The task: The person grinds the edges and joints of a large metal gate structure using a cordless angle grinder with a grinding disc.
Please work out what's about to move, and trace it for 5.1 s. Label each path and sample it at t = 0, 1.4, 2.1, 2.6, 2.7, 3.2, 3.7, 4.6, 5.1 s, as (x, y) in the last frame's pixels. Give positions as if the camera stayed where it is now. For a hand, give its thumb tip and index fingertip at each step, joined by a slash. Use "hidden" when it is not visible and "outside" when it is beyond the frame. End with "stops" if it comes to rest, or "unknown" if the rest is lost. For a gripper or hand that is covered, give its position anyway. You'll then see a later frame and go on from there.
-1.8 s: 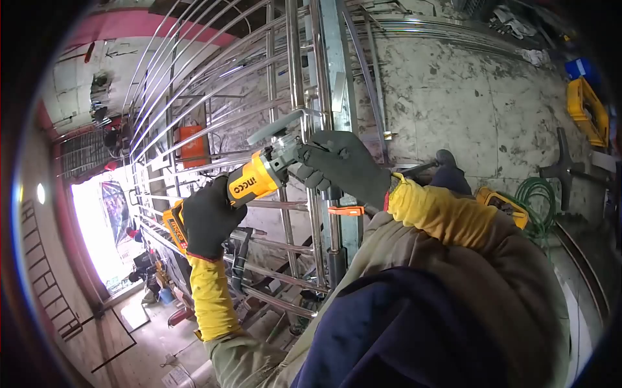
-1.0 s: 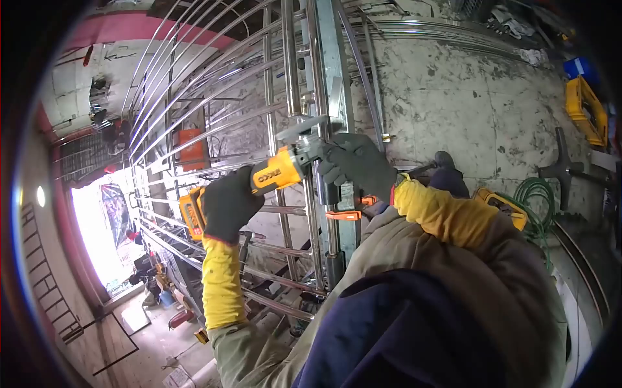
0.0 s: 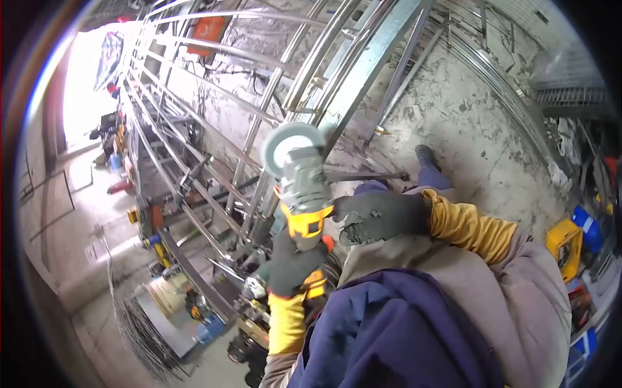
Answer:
yellow cordless angle grinder: (305, 215) (294, 187) (294, 184) (292, 186) (295, 184) (310, 179) (305, 254) (404, 311) (418, 297)
left hand: (320, 247)/(318, 224) (303, 210)/(287, 203) (304, 207)/(285, 199) (300, 209)/(283, 205) (303, 206)/(286, 202) (313, 200)/(296, 192) (334, 255)/(327, 251) (423, 302)/(419, 298) (439, 281)/(439, 280)
right hand: (353, 240)/(338, 224) (306, 176)/(292, 143) (312, 174)/(297, 142) (309, 177)/(294, 142) (314, 175)/(299, 145) (331, 161)/(316, 149) (353, 175)/(333, 162) (300, 29)/(331, 22) (308, 31)/(335, 31)

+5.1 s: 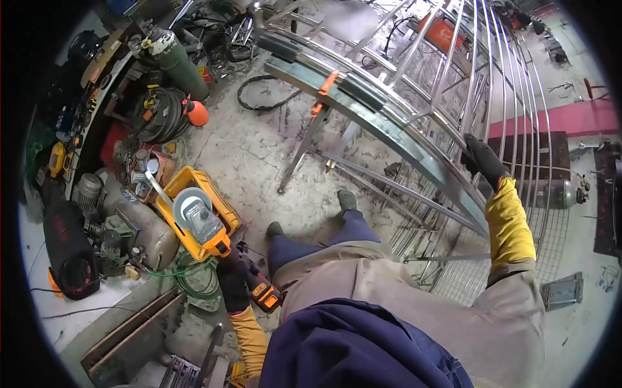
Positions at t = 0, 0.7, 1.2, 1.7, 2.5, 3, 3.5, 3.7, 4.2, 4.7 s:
yellow cordless angle grinder: (216, 243) (370, 221) (390, 219) (410, 186) (411, 180) (417, 174) (417, 173) (416, 175) (412, 176) (409, 182)
left hand: (245, 261)/(244, 260) (388, 232)/(372, 229) (401, 227)/(386, 224) (405, 202)/(392, 195) (410, 197)/(395, 195) (411, 199)/(398, 198) (411, 196)/(398, 197) (409, 197)/(397, 199) (405, 199)/(388, 190) (402, 206)/(387, 199)
right hand: (467, 138)/(461, 154) (441, 145)/(426, 135) (442, 168)/(430, 142) (438, 156)/(430, 155) (435, 160)/(425, 146) (439, 148)/(432, 143) (438, 149)/(433, 142) (435, 148)/(431, 142) (432, 147)/(428, 142) (431, 155)/(426, 148)

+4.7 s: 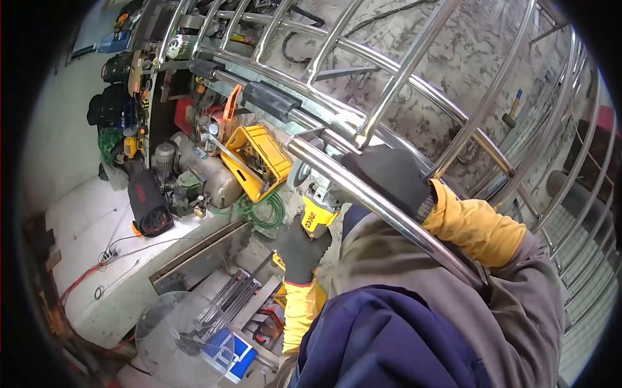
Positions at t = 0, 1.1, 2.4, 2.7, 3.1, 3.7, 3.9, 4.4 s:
left hand: (327, 230)/(312, 217) (327, 218)/(316, 207) (328, 223)/(318, 211) (326, 221)/(315, 209) (329, 220)/(317, 213) (331, 220)/(315, 206) (330, 216)/(316, 204) (323, 233)/(312, 223)
right hand: (347, 187)/(350, 171) (358, 179)/(356, 167) (353, 188)/(351, 175) (357, 186)/(355, 170) (360, 185)/(360, 167) (357, 187)/(361, 175) (353, 183)/(354, 168) (343, 183)/(354, 169)

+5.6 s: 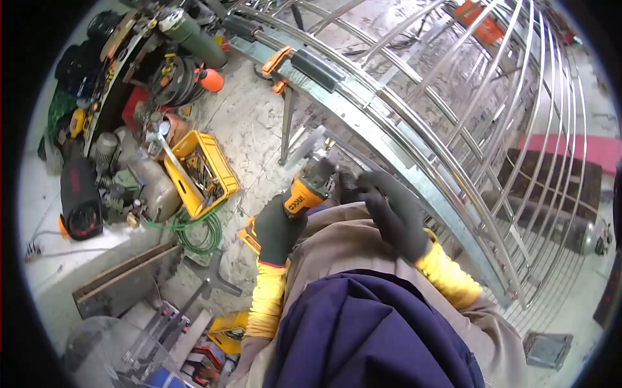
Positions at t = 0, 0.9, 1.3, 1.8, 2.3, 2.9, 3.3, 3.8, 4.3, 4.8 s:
yellow cordless angle grinder: (303, 195) (305, 135) (305, 130) (305, 129) (302, 134) (301, 163) (238, 172) (249, 244) (261, 275) (260, 283)
left hand: (301, 209)/(291, 203) (280, 135)/(283, 120) (280, 130)/(288, 108) (281, 128)/(282, 115) (276, 136)/(278, 120) (280, 172)/(276, 154) (263, 192)/(254, 186) (278, 242)/(269, 238) (291, 267)/(282, 264) (291, 273)/(278, 268)
right hand: (370, 198)/(365, 177) (353, 148)/(354, 136) (350, 149)/(357, 135) (351, 151)/(355, 137) (344, 150)/(350, 138) (352, 166)/(349, 160) (382, 189)/(376, 163) (423, 164)/(415, 151) (429, 159)/(424, 164) (431, 160)/(424, 163)

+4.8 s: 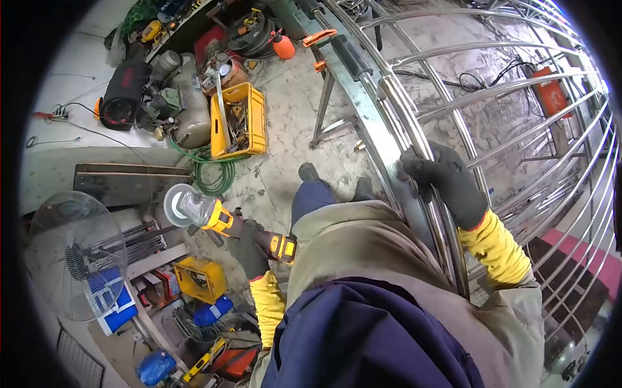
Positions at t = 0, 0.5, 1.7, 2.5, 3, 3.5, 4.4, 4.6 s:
yellow cordless angle grinder: (219, 219) (222, 208) (222, 196) (220, 196) (220, 196) (219, 194) (220, 178) (234, 167)
left hand: (248, 225)/(242, 216) (249, 215)/(244, 209) (248, 206)/(244, 201) (247, 205)/(244, 200) (246, 205)/(242, 197) (247, 203)/(244, 198) (246, 189)/(242, 184) (258, 182)/(253, 175)
right hand: (411, 164)/(407, 169) (412, 163)/(403, 166) (414, 162)/(402, 159) stops

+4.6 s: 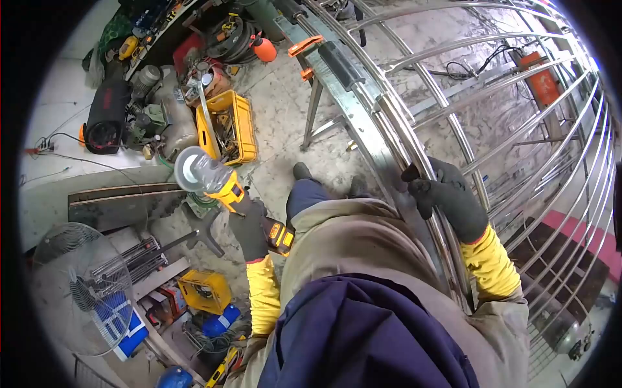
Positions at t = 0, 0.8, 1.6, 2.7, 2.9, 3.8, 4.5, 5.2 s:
yellow cordless angle grinder: (229, 191) (220, 185) (262, 57) (280, 30) (286, 30) (275, 36) (257, 54) (277, 40)
left hand: (256, 203)/(250, 197) (244, 198)/(235, 196) (258, 81)/(251, 71) (257, 47)/(249, 39) (262, 45)/(255, 39) (259, 55)/(250, 47) (253, 77)/(243, 69) (259, 61)/(250, 52)
right hand: (415, 184)/(405, 178) (414, 137)/(414, 136) (288, 25)/(304, 40) (316, 11)/(314, 32) (321, 10)/(317, 30) (311, 15)/(315, 28) (291, 26)/(312, 36) (309, 19)/(314, 31)

